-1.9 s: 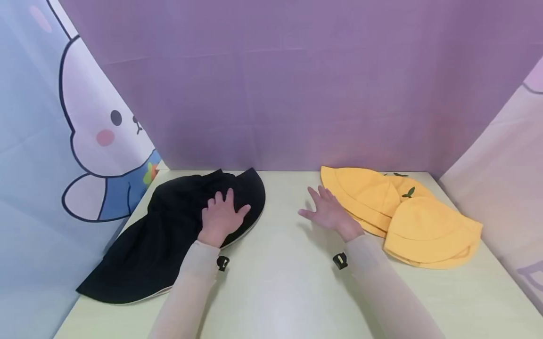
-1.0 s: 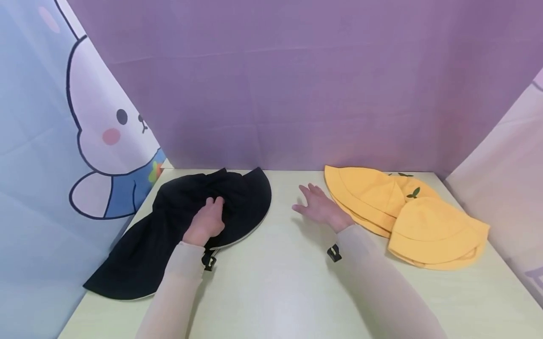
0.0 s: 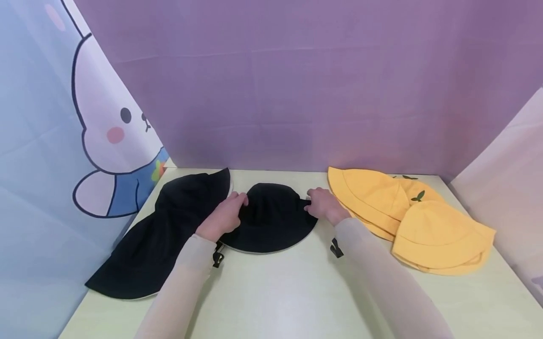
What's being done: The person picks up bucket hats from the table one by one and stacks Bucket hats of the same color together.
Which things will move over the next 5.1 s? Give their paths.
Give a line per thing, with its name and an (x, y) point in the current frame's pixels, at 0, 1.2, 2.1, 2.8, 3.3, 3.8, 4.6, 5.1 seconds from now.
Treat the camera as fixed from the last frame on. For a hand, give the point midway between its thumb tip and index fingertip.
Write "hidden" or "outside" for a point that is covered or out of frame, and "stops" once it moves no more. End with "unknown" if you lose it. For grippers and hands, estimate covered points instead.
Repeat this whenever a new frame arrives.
black bucket hat: (271, 218) (312, 232) (311, 229) (321, 225) stops
black bucket hat: (146, 254) (146, 254) (146, 254) (149, 250) (154, 249) (189, 249) (231, 255) (221, 250)
left hand: (238, 211) (269, 222) (272, 231) (223, 230) (223, 222) (247, 222) (252, 224) (184, 235)
right hand: (306, 202) (356, 233) (328, 240) (329, 239) (330, 239) (329, 240) (330, 241) (286, 228)

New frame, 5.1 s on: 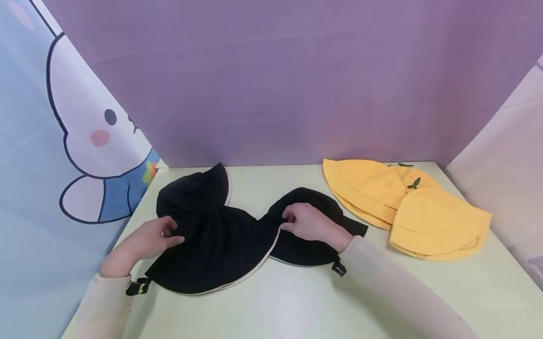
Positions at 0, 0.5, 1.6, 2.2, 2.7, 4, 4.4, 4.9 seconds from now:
black bucket hat: (214, 250) (212, 251) (272, 221) (304, 221) (305, 220) (297, 217) stops
left hand: (178, 236) (171, 251) (224, 223) (263, 218) (264, 222) (233, 194) stops
right hand: (281, 224) (268, 231) (332, 215) (364, 219) (360, 223) (329, 231) stops

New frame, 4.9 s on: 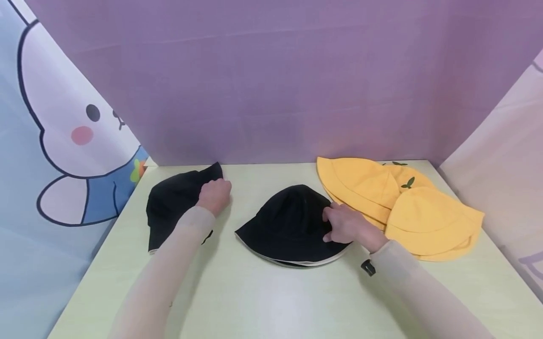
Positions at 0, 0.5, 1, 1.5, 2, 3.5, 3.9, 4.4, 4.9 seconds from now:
black bucket hat: (177, 201) (195, 197) (203, 198) (211, 204) (203, 205) (214, 204) (229, 201) (252, 201) (281, 206)
left hand: (222, 192) (227, 213) (220, 223) (177, 212) (154, 217) (157, 205) (173, 200) (194, 197) (221, 202)
right hand: (324, 232) (324, 232) (323, 229) (282, 201) (254, 196) (263, 187) (282, 187) (310, 190) (340, 199)

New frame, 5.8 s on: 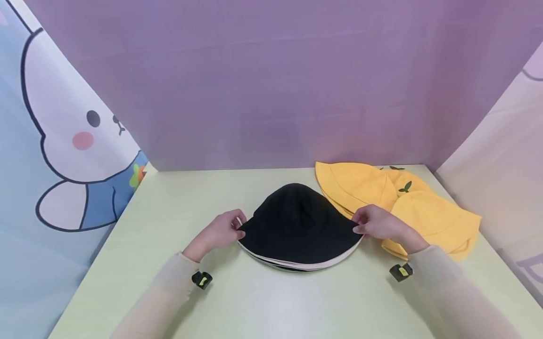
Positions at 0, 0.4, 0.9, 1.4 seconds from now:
left hand: (242, 231) (242, 232) (250, 227) (280, 237)
right hand: (352, 229) (346, 226) (332, 237) (330, 236)

